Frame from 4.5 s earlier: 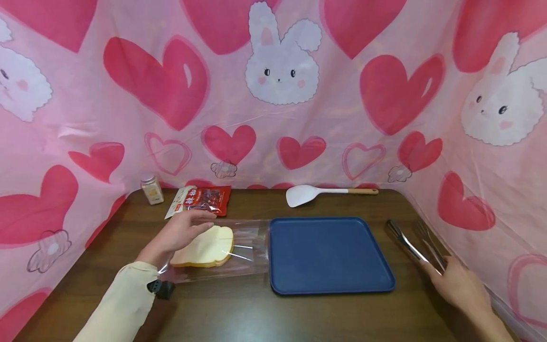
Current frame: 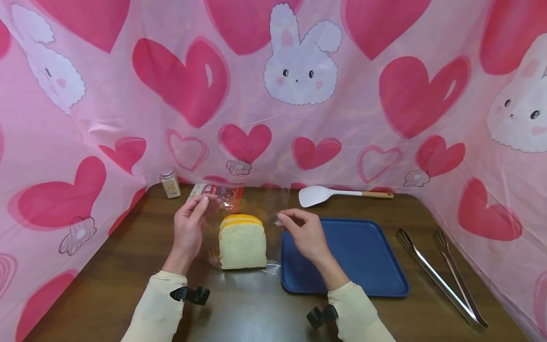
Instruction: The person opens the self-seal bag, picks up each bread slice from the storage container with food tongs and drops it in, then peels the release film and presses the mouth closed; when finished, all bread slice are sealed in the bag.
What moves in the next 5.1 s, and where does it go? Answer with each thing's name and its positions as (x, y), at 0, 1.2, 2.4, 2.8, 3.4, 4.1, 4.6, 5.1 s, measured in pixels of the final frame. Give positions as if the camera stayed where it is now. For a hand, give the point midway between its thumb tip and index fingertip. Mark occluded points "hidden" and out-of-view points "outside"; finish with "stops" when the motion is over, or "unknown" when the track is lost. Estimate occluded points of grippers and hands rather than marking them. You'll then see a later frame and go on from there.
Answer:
left hand: (208, 197) (216, 194) (225, 204) (226, 205) (228, 202) (223, 198) stops
right hand: (278, 217) (213, 194) (219, 205) (223, 205) (230, 196) (237, 186) (244, 185) (223, 205)

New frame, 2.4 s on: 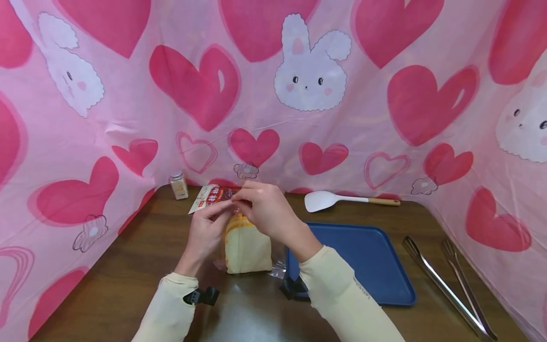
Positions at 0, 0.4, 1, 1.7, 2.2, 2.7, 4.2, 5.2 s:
thin clear release film strip: hidden hidden hidden (242, 196) (245, 194) hidden (302, 183) (387, 219)
left hand: (233, 205) (235, 206) (237, 204) (232, 199) (226, 200) (229, 201) (215, 195) (212, 195)
right hand: (229, 206) (233, 206) (239, 197) (246, 188) (253, 187) (233, 206) (335, 180) (406, 190)

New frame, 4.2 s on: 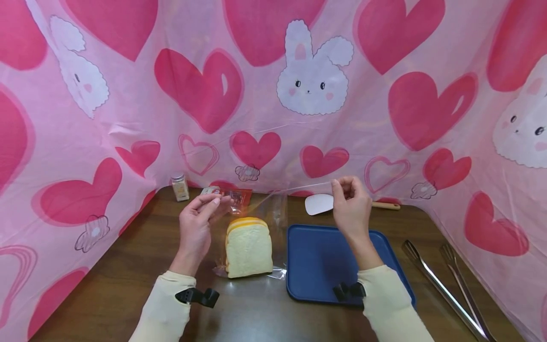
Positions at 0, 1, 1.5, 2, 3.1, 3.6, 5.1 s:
thin clear release film strip: (303, 186) (389, 222) (436, 242) (480, 296) (420, 307) stops
right hand: (337, 183) (407, 194) (457, 237) (494, 269) (391, 233) (295, 206) (289, 202)

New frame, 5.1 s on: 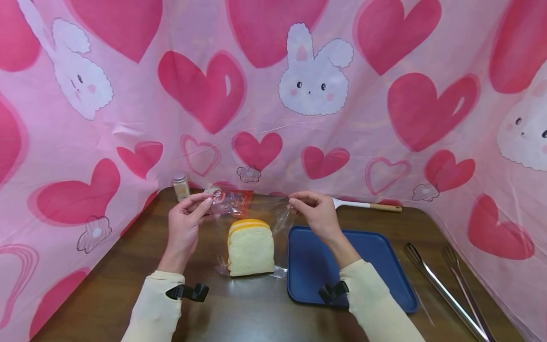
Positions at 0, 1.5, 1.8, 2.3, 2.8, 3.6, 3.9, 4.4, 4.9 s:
right hand: (290, 200) (292, 202) (292, 202) (292, 200) (295, 190) (226, 211) (225, 211) (235, 211) (255, 209)

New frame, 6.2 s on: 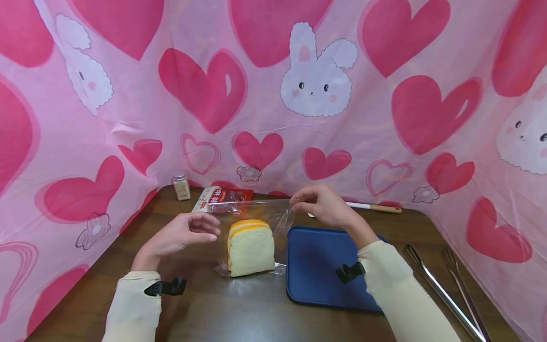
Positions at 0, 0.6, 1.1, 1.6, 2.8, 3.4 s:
clear self-seal bag with bread slices: (250, 240) (250, 240) (249, 239) (244, 238) (237, 263) hidden
left hand: (216, 230) (218, 243) (212, 233) (209, 218) (209, 243) unknown
right hand: (292, 208) (282, 237) (287, 235) (284, 235) (276, 259) unknown

